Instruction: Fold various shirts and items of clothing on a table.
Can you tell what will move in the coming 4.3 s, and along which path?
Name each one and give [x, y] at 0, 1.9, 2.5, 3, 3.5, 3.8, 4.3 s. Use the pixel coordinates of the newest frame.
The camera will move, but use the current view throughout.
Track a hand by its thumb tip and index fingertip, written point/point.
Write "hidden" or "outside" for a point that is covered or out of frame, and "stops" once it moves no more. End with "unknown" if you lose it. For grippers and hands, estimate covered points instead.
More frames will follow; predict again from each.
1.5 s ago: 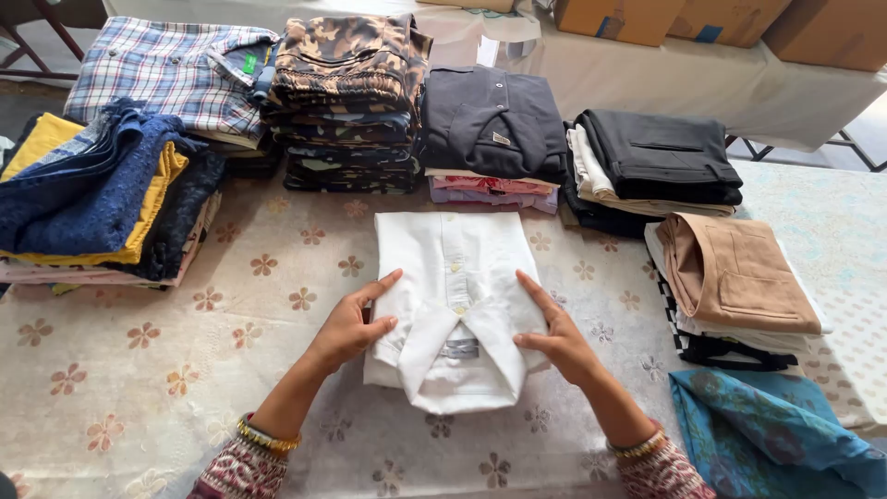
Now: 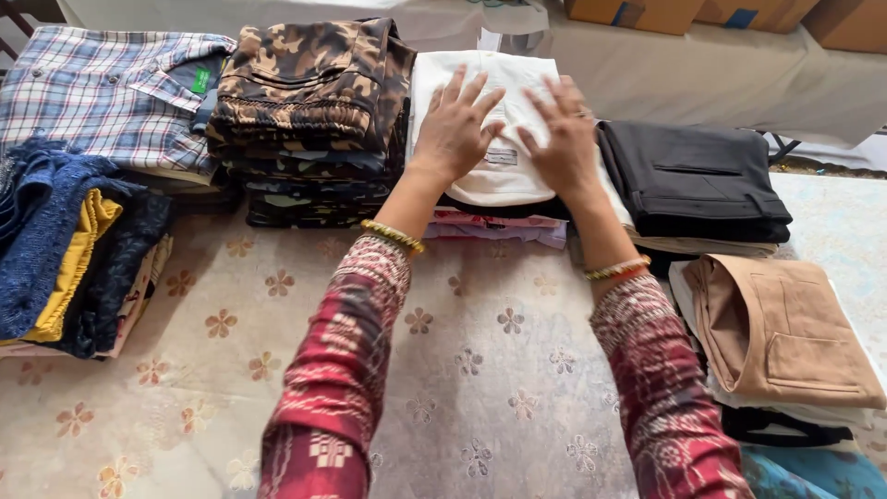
black polo shirt: hidden hidden outside [350, 435] [339, 453] [371, 425] [437, 349]
right hand: [517, 131]/[525, 90] [532, 324]/[528, 290] [530, 324]/[526, 291] [532, 356]/[521, 322] [571, 302]/[567, 301] [652, 287]/[642, 284] [574, 333]/[580, 287]

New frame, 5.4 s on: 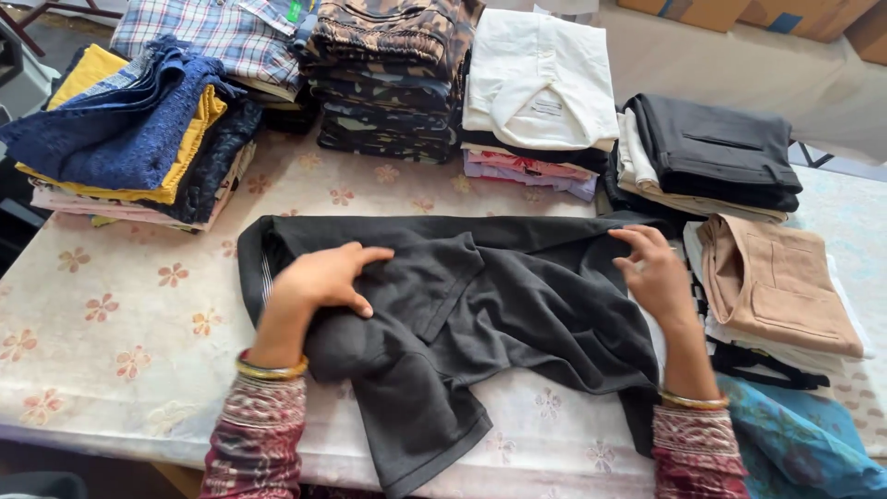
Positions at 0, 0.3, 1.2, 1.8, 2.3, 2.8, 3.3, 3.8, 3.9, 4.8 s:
black polo shirt: [464, 312] [457, 305] [472, 277] [440, 264] [453, 258] [467, 244] [457, 238] [447, 256] [447, 267] [457, 260]
left hand: [365, 300]/[385, 253] [356, 225]/[353, 225] [346, 233]/[339, 179] [238, 223]/[236, 176] [337, 203]/[302, 142] [311, 136]/[305, 123] [320, 276]/[284, 212] [257, 288]/[281, 274] [253, 304]/[276, 289] [382, 320]/[378, 251]
right hand: [618, 263]/[614, 235] [611, 255]/[623, 214] [598, 284]/[606, 243] [620, 270]/[633, 239] [611, 236]/[649, 204] [649, 198]/[654, 195] [600, 325]/[606, 279] [659, 336]/[639, 321] [667, 353]/[648, 341] [548, 279]/[558, 240]

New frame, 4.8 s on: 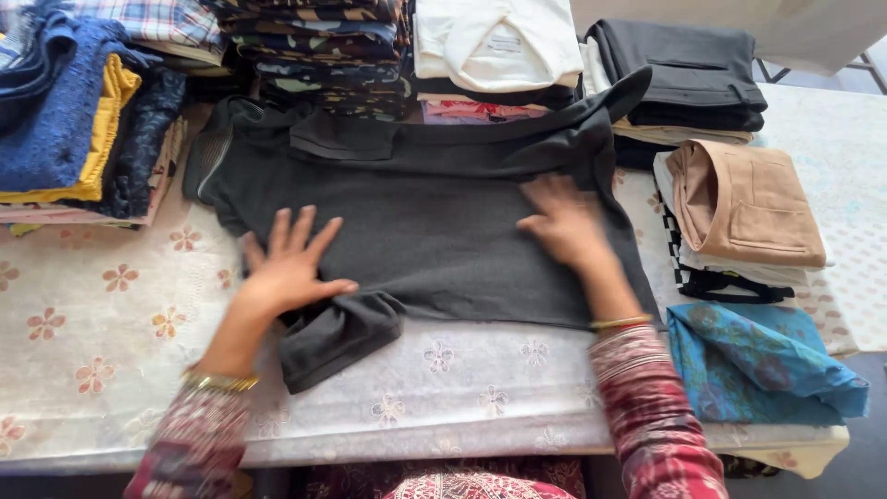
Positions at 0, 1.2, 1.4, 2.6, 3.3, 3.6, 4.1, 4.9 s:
black polo shirt: [423, 222] [444, 234] [442, 230] [450, 229] [399, 233] [397, 229] [383, 223] [404, 228]
left hand: [352, 294]/[337, 222] [315, 225]/[303, 197] [324, 220]/[289, 176] [322, 236]/[297, 192] [308, 259]/[292, 215] stops
right hand: [518, 229]/[524, 188] [337, 399]/[328, 395] [345, 407]/[340, 403] [333, 430]/[298, 402] [629, 315]/[620, 272] [677, 264]/[666, 256] [559, 269]/[557, 271] [599, 187]/[620, 155]

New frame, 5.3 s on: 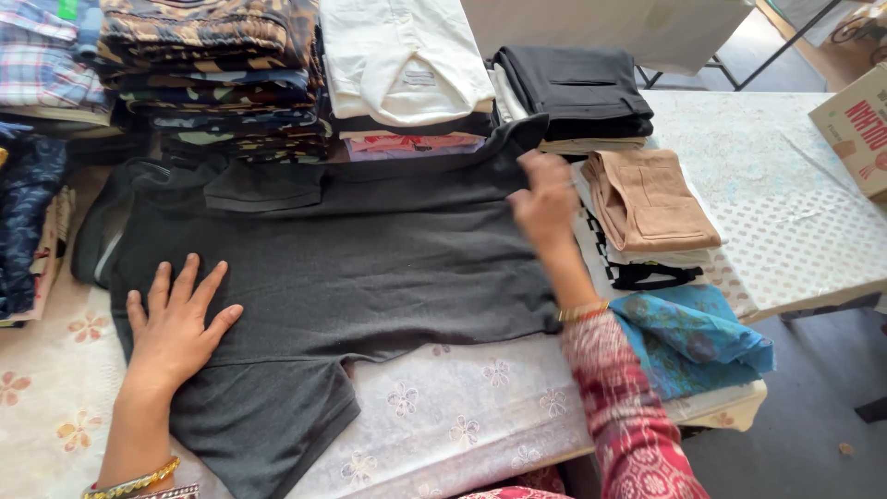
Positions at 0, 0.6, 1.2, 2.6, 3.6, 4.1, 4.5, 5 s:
black polo shirt: [340, 259] [339, 260] [376, 253] [350, 225] [359, 224] [377, 236] [346, 233] [358, 236]
left hand: [238, 314]/[221, 268] [239, 313]/[220, 265] [240, 304]/[220, 255] [151, 292]/[147, 288] [144, 295]/[125, 292] [207, 282]/[185, 263] [236, 293]/[213, 246] [198, 290]/[160, 253]
right hand: [508, 203]/[516, 168] [420, 302]/[415, 250] [493, 265]/[487, 235] [573, 268]/[557, 254] [594, 232]/[598, 210] [550, 242]/[547, 221] [527, 231]/[531, 203] [355, 261]/[343, 232]

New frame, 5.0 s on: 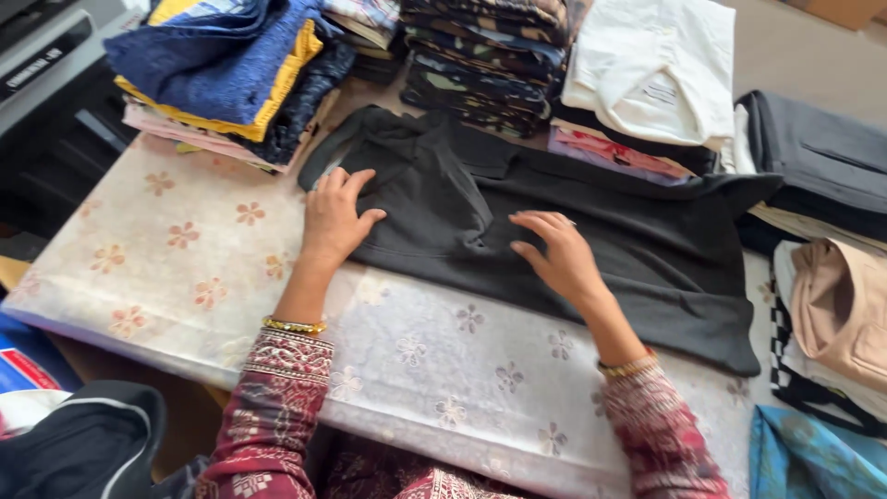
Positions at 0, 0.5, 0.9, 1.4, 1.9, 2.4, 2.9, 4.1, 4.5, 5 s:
black polo shirt: [527, 225] [533, 227] [518, 221] [506, 218] [500, 231] [508, 229] [520, 233] [546, 240] stops
left hand: [382, 213]/[371, 173] [384, 213]/[373, 181] [365, 235]/[360, 184] [334, 267]/[347, 230] [298, 259]/[321, 248] [469, 270]/[480, 221] [441, 250]/[441, 200] [365, 203]/[378, 184] [373, 212]/[382, 194] [379, 190]/[383, 184]
right hand: [515, 245]/[516, 216] [472, 189]/[472, 155] [594, 285]/[604, 247] [708, 375]/[695, 337] [733, 390]/[721, 377] [570, 349]/[575, 294] [606, 311]/[619, 270] [428, 257]/[419, 249] [409, 278]/[413, 260] [409, 281]/[405, 260]

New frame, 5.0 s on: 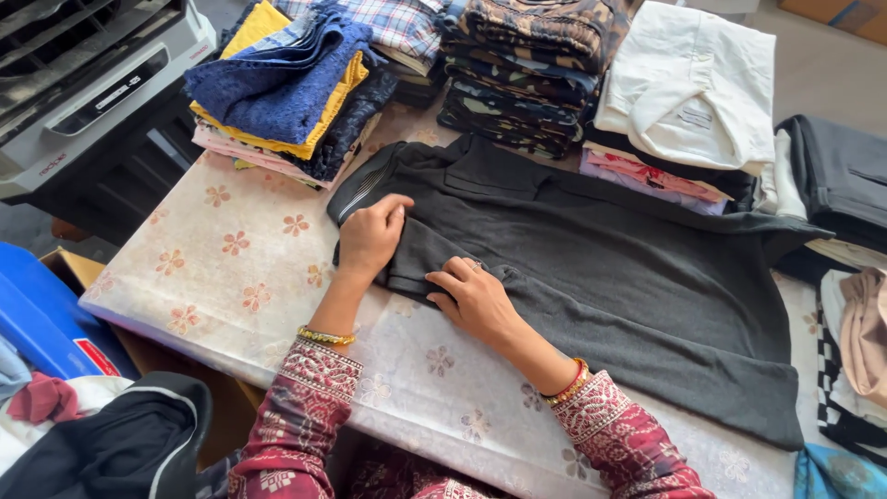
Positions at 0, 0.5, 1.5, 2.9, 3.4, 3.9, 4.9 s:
black polo shirt: [568, 266] [567, 261] [540, 251] [573, 269] [573, 264] [564, 263] [578, 260]
left hand: [405, 210]/[410, 205] [417, 240]/[422, 220] [516, 232]/[521, 209] [425, 263]/[421, 234] [433, 230]/[415, 217] [413, 227]/[405, 186] [403, 215]/[408, 180]
right hand: [430, 298]/[427, 277] [561, 286]/[568, 249] [749, 277]/[764, 279] [738, 376]/[755, 362] [756, 355]/[775, 347] [747, 366]/[774, 351] [781, 380]/[804, 355]

